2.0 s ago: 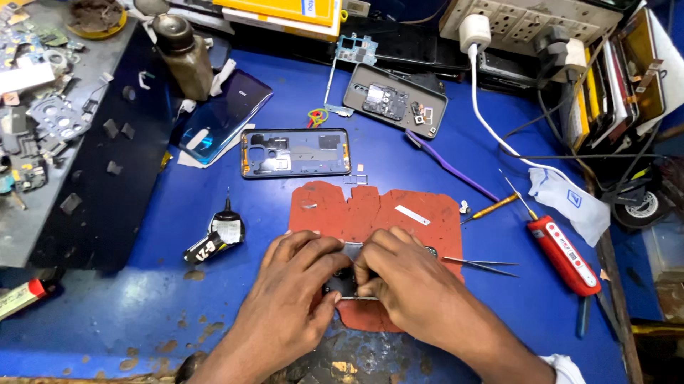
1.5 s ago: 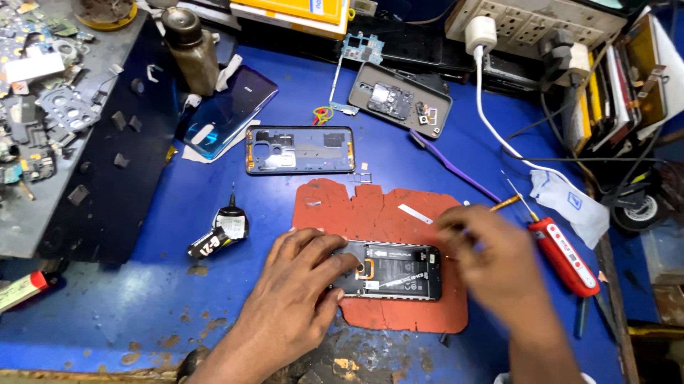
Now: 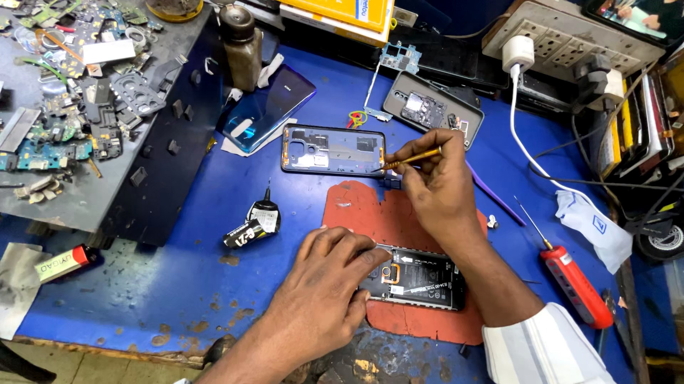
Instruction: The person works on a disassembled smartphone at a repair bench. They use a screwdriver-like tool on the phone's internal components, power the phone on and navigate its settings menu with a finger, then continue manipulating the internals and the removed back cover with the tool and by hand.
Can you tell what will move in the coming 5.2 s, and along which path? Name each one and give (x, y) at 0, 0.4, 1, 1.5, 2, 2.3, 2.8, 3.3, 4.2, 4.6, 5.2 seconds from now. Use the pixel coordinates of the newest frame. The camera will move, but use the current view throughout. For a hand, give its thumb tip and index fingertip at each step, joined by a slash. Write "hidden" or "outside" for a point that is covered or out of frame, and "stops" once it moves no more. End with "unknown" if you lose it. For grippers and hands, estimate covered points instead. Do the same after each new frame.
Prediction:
gold precision screwdriver: (410, 160) (410, 158) (480, 228) (440, 259) (435, 261) (436, 260) hidden hidden (400, 266) (492, 245) (473, 265)
left hand: (362, 296)/(383, 254) (362, 297)/(382, 256) (357, 297)/(379, 268) (354, 300)/(375, 281) (354, 301)/(376, 283) (355, 300)/(376, 281) (354, 296)/(373, 270) (356, 295)/(362, 248) (358, 297)/(365, 250) (357, 294)/(364, 245) (364, 306)/(372, 243)
right hand: (405, 168)/(420, 145) (406, 166)/(420, 143) (468, 234)/(499, 214) (431, 267)/(450, 243) (428, 268)/(446, 243) (428, 270)/(447, 245) (401, 291)/(401, 268) (395, 280)/(396, 264) (395, 278)/(403, 261) (471, 252)/(493, 209) (453, 280)/(464, 260)

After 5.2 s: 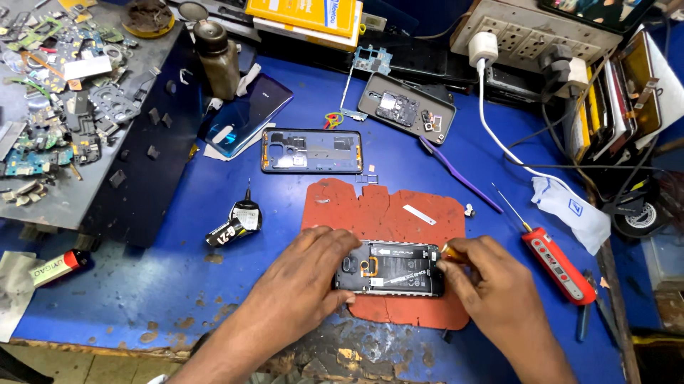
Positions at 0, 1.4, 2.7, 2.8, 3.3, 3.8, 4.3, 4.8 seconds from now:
black smartphone with open back: (389, 269) (364, 208) stops
gold precision screwdriver: (452, 253) (423, 294) (398, 313) (398, 312) (406, 303) (411, 307) (403, 316) (419, 290)
left hand: (351, 300)/(355, 238) (325, 137)/(383, 150) (320, 134)/(377, 145) (321, 135)/(379, 147) (317, 131)/(376, 143) (318, 133)/(376, 147) (318, 132)/(376, 144) (321, 134)/(380, 149)
right hand: (439, 271)/(448, 251) (408, 268)/(389, 240) (389, 297)/(360, 260) (388, 295)/(358, 258) (396, 285)/(375, 254) (396, 287)/(379, 255) (392, 299)/(367, 269) (408, 270)/(386, 230)

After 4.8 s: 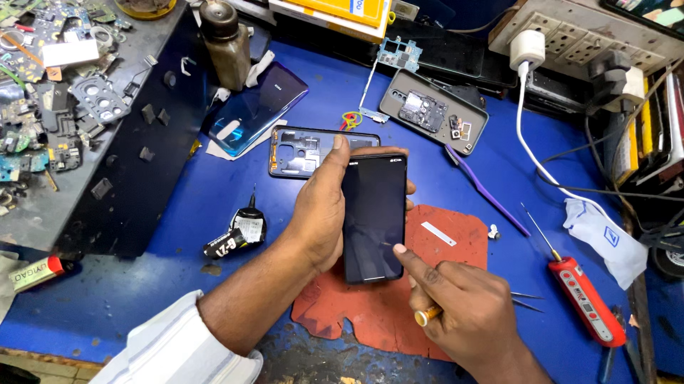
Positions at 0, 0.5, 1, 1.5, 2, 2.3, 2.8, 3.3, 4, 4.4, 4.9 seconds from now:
gold precision screwdriver: (430, 314) (414, 335) (417, 318) (424, 318) (419, 320) (419, 319) (422, 321) (420, 324) (415, 324) (413, 324) (421, 313)
left hand: (336, 136)/(399, 155) (334, 134)/(395, 151) (338, 136)/(401, 156) (337, 135)/(400, 154) (336, 138)/(399, 155) (336, 140)/(398, 157) (340, 142)/(402, 161) (343, 145)/(402, 166) stops
right hand: (419, 288)/(399, 246) (400, 317)/(378, 287) (405, 293)/(383, 259) (417, 291)/(399, 262) (409, 293)/(396, 268) (411, 293)/(398, 271) (413, 296)/(398, 273) (412, 300)/(398, 277) (405, 305)/(395, 282) (406, 305)/(393, 280) (413, 292)/(394, 254)

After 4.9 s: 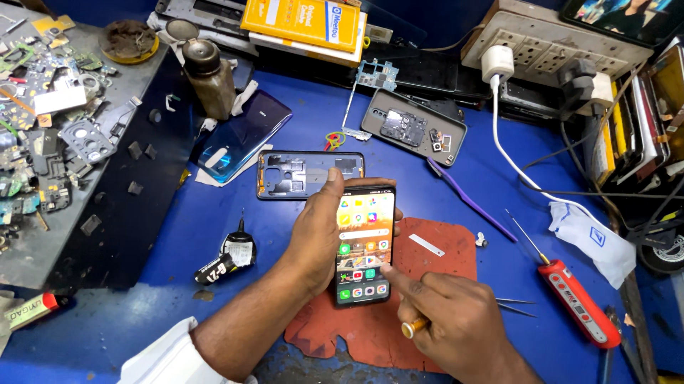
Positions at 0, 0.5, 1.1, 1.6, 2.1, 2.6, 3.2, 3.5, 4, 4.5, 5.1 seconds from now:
gold precision screwdriver: (417, 325) (391, 341) (411, 308) (411, 283) (445, 265) (445, 277) (443, 278) (440, 282) (442, 285) (435, 291) (440, 295)
right hand: (408, 304)/(386, 268) (381, 323)/(359, 279) (395, 277)/(390, 241) (392, 253)/(384, 205) (427, 240)/(430, 217) (415, 252)/(441, 263) (413, 252)/(427, 253) (414, 256)/(431, 252) (414, 261)/(439, 277) (407, 269)/(426, 276) (413, 269)/(437, 284)

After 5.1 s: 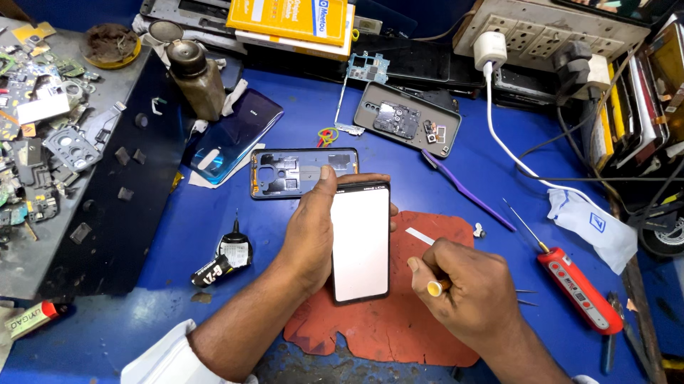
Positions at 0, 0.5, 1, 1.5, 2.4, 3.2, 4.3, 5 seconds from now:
gold precision screwdriver: (439, 287) (434, 285) (430, 285) (409, 317) (414, 309) (412, 325) (422, 313) (419, 313)
right hand: (412, 262)/(436, 276) (403, 266)/(424, 273) (398, 269)/(418, 271) (397, 301)/(365, 274) (391, 290)/(372, 261) (402, 308)/(369, 283) (407, 289)/(383, 265) (404, 290)/(378, 263)

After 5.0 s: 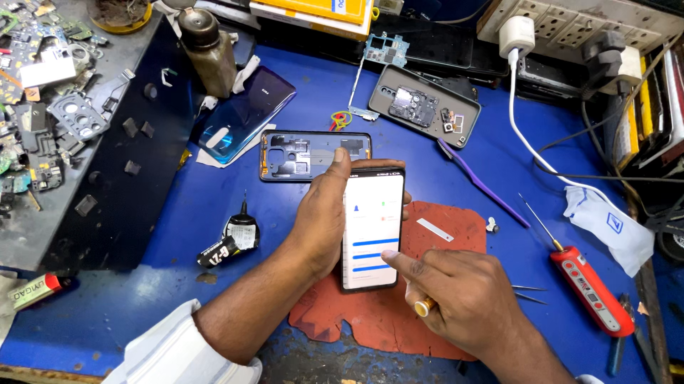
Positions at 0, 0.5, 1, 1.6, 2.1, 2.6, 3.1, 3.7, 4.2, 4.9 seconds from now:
gold precision screwdriver: (425, 306) (424, 298) (388, 312) (435, 292) (437, 294) (435, 299) (431, 300) (437, 303) (396, 313) (439, 292)
left hand: (339, 148)/(400, 169) (340, 148)/(399, 169) (342, 148)/(400, 168) (340, 146)/(400, 168) (340, 148)/(401, 169) (340, 148)/(399, 169) (340, 148)/(398, 169) (331, 147)/(395, 161) (335, 148)/(397, 164) (320, 139)/(389, 152)
right hand: (411, 282)/(386, 253) (413, 275)/(388, 246) (379, 294)/(348, 249) (422, 276)/(406, 248) (427, 275)/(412, 254) (425, 276)/(403, 253) (423, 274)/(396, 246) (426, 275)/(401, 242) (388, 288)/(353, 249) (433, 265)/(410, 236)

